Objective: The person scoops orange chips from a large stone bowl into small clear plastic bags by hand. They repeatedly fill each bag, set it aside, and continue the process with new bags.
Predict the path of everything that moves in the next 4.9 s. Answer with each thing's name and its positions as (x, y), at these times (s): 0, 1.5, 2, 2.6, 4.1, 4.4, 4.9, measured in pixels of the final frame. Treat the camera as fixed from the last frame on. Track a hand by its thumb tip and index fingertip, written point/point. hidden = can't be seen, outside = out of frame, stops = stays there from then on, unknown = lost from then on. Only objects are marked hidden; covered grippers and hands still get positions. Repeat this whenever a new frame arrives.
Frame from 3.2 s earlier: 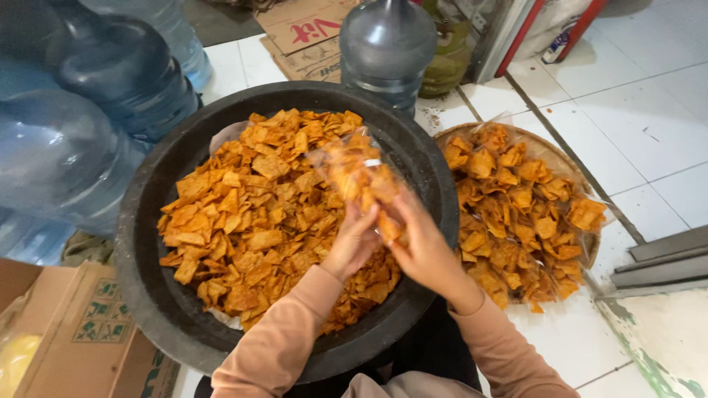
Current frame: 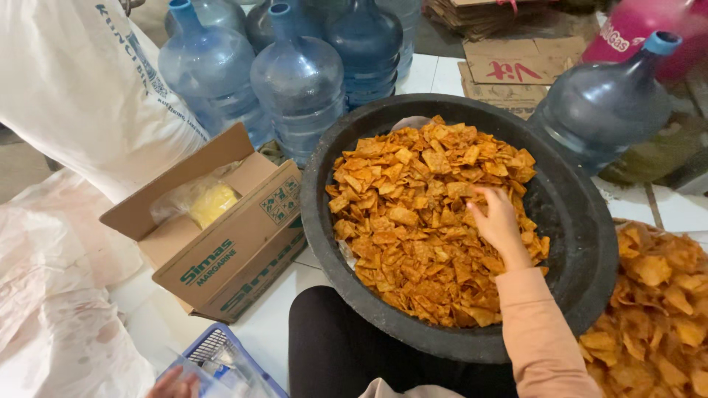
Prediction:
clear plastic bag: hidden (445, 173) (477, 202) (451, 211) (455, 203) stops
handful of orange chips: hidden hidden hidden hidden (503, 292) (503, 291) (515, 266)
right hand: (470, 203)/(477, 188) (465, 209)/(465, 184) (488, 186)/(486, 176) (442, 220)/(449, 186) (499, 318)/(496, 276) (504, 319)/(496, 276) (521, 274)/(518, 258)

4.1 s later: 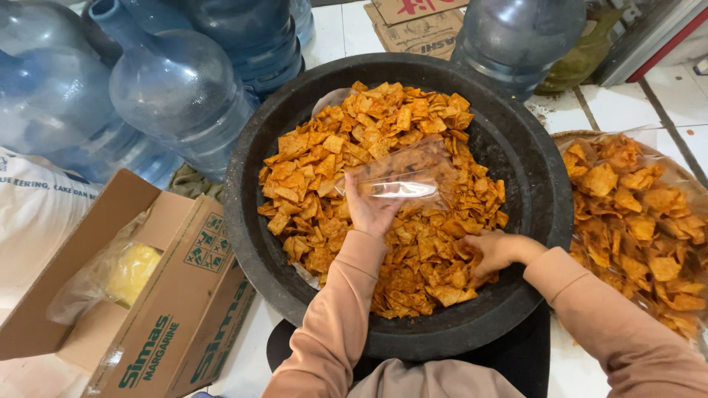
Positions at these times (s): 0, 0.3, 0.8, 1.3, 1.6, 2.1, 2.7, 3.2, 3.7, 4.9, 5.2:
clear plastic bag: (400, 180) (399, 177) (399, 176) (391, 175) (383, 173) (378, 164) (375, 154) (377, 156) (382, 161) stops
handful of orange chips: (473, 256) (472, 255) (478, 231) (442, 143) (433, 153) (400, 144) (398, 134) (406, 139) (416, 141) hidden hidden
handful of orange chips: hidden hidden hidden hidden hidden hidden hidden hidden (441, 271) (456, 134) (449, 104)
left hand: (345, 176)/(378, 171) (343, 178)/(376, 171) (343, 178)/(378, 171) (341, 180)/(366, 171) (333, 183)/(364, 168) (328, 183)/(362, 167) (325, 182)/(359, 163) (327, 183)/(358, 167) (330, 183)/(359, 176) (329, 181)/(356, 166) (327, 182)/(358, 166)
right hand: (476, 287)/(462, 239) (481, 286)/(463, 241) (487, 238)/(480, 221) (434, 156)/(441, 125) (439, 147)/(440, 127) (456, 297)/(429, 237) (455, 301)/(421, 257) (458, 301)/(423, 257) (449, 282)/(413, 269) (458, 129)/(485, 109) (447, 104)/(484, 80)

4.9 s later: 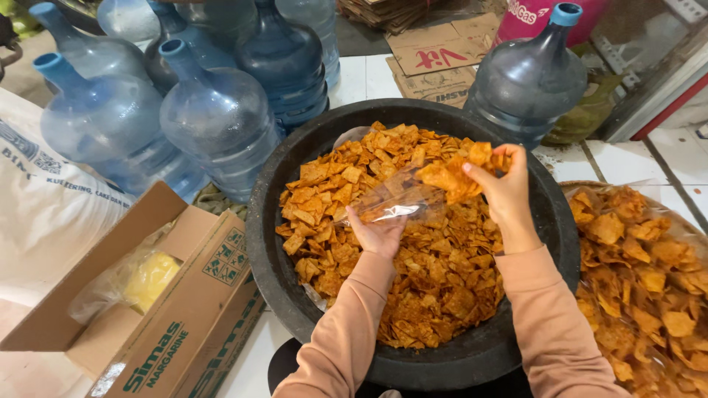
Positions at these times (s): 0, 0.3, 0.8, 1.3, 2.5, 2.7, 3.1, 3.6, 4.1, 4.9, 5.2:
clear plastic bag: (396, 199) (396, 195) (393, 194) (402, 209) (397, 198) (403, 196) (405, 197) (394, 199) (386, 188) (400, 180) (399, 180)
handful of orange chips: (467, 171) (462, 144) (436, 172) (408, 207) hidden hidden hidden hidden hidden hidden hidden
left hand: (346, 208)/(372, 197) (344, 209)/(373, 197) (345, 212)/(374, 194) (347, 208)/(382, 193) (352, 198)/(377, 180) (365, 193)/(383, 182) (370, 193)/(384, 184) (376, 193)/(391, 187) (351, 197)/(360, 188) (346, 200)/(364, 189) (345, 201)/(363, 189)
right hand: (468, 167)/(493, 151) (460, 144)/(492, 125) (429, 174)/(452, 156) (440, 210)/(434, 187) (425, 247)/(416, 225) (432, 243)/(427, 225) (439, 220)/(436, 209) (416, 219)/(407, 196) (447, 207)/(445, 195) (465, 327)/(429, 279) (458, 322)/(431, 300)

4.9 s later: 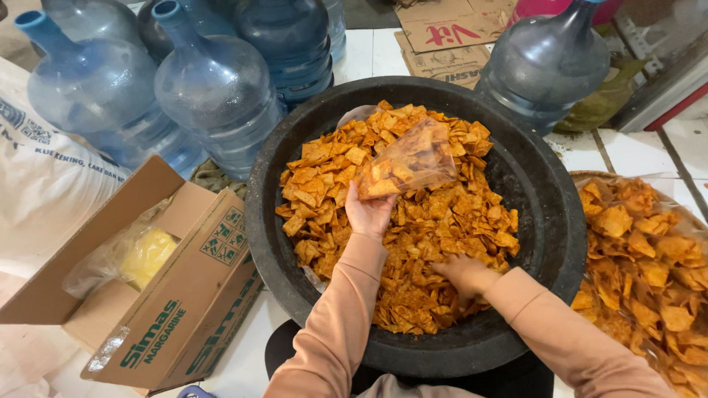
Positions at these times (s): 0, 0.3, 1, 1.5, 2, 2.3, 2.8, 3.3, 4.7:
clear plastic bag: (407, 163) (406, 162) (407, 161) (409, 165) (414, 165) (410, 167) (392, 178) (380, 178) (381, 175)
handful of orange chips: (448, 285) (443, 291) (516, 148) (464, 140) (496, 133) (464, 141) hidden hidden hidden
right hand: (466, 314)/(432, 265) (460, 309)/(433, 286) (510, 158)/(525, 139) (457, 145)/(468, 126) (486, 135)/(489, 127) (458, 153)/(469, 139) (428, 202)/(402, 174) (428, 192)/(417, 184) (439, 200)/(448, 167)

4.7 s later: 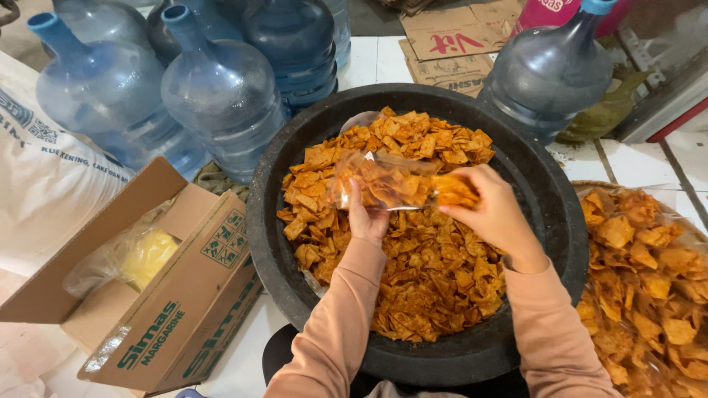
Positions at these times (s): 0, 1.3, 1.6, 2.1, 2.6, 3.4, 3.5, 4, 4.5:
clear plastic bag: (385, 182) (383, 176) (375, 174) (388, 176) (538, 178) outside outside hidden hidden
left hand: (352, 181)/(363, 177) (355, 182)/(371, 171) (355, 180)/(377, 168) (386, 185)/(396, 176) (453, 225)/(454, 214) (424, 229)/(414, 204) (423, 228)/(412, 203) (469, 243)/(470, 234) outside
right hand: (443, 209)/(453, 177) (427, 192)/(425, 179) (419, 203)/(408, 191) (412, 222)/(406, 197) (540, 241)/(570, 209) outside outside (703, 211)/outside (412, 216)/(410, 201)

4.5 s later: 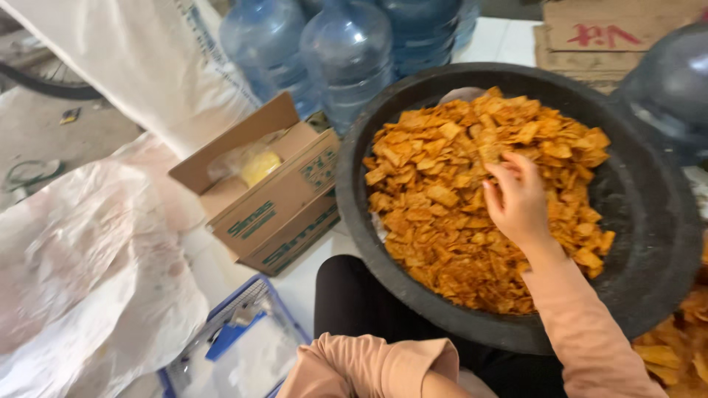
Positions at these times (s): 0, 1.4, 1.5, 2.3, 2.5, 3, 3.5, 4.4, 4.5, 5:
clear plastic bag: hidden (240, 357) (238, 354) (421, 187) (510, 178) (493, 123) (444, 143) (455, 141) (452, 145) (436, 146)
left hand: (467, 353)/(469, 341) (251, 322)/(251, 307) (240, 316)/(243, 309) (388, 160)/(389, 158) (454, 139)/(458, 141) (432, 138)/(434, 134) (428, 133)/(430, 131) (435, 136)/(442, 136) (434, 137)/(439, 138) (412, 129)/(425, 137)
right hand: (489, 185)/(492, 168) (449, 205)/(450, 188) (450, 206)/(451, 190) (459, 201)/(459, 183) (457, 202)/(458, 185) (455, 205)/(453, 188) (453, 208)/(451, 193) (461, 209)/(460, 193) stops

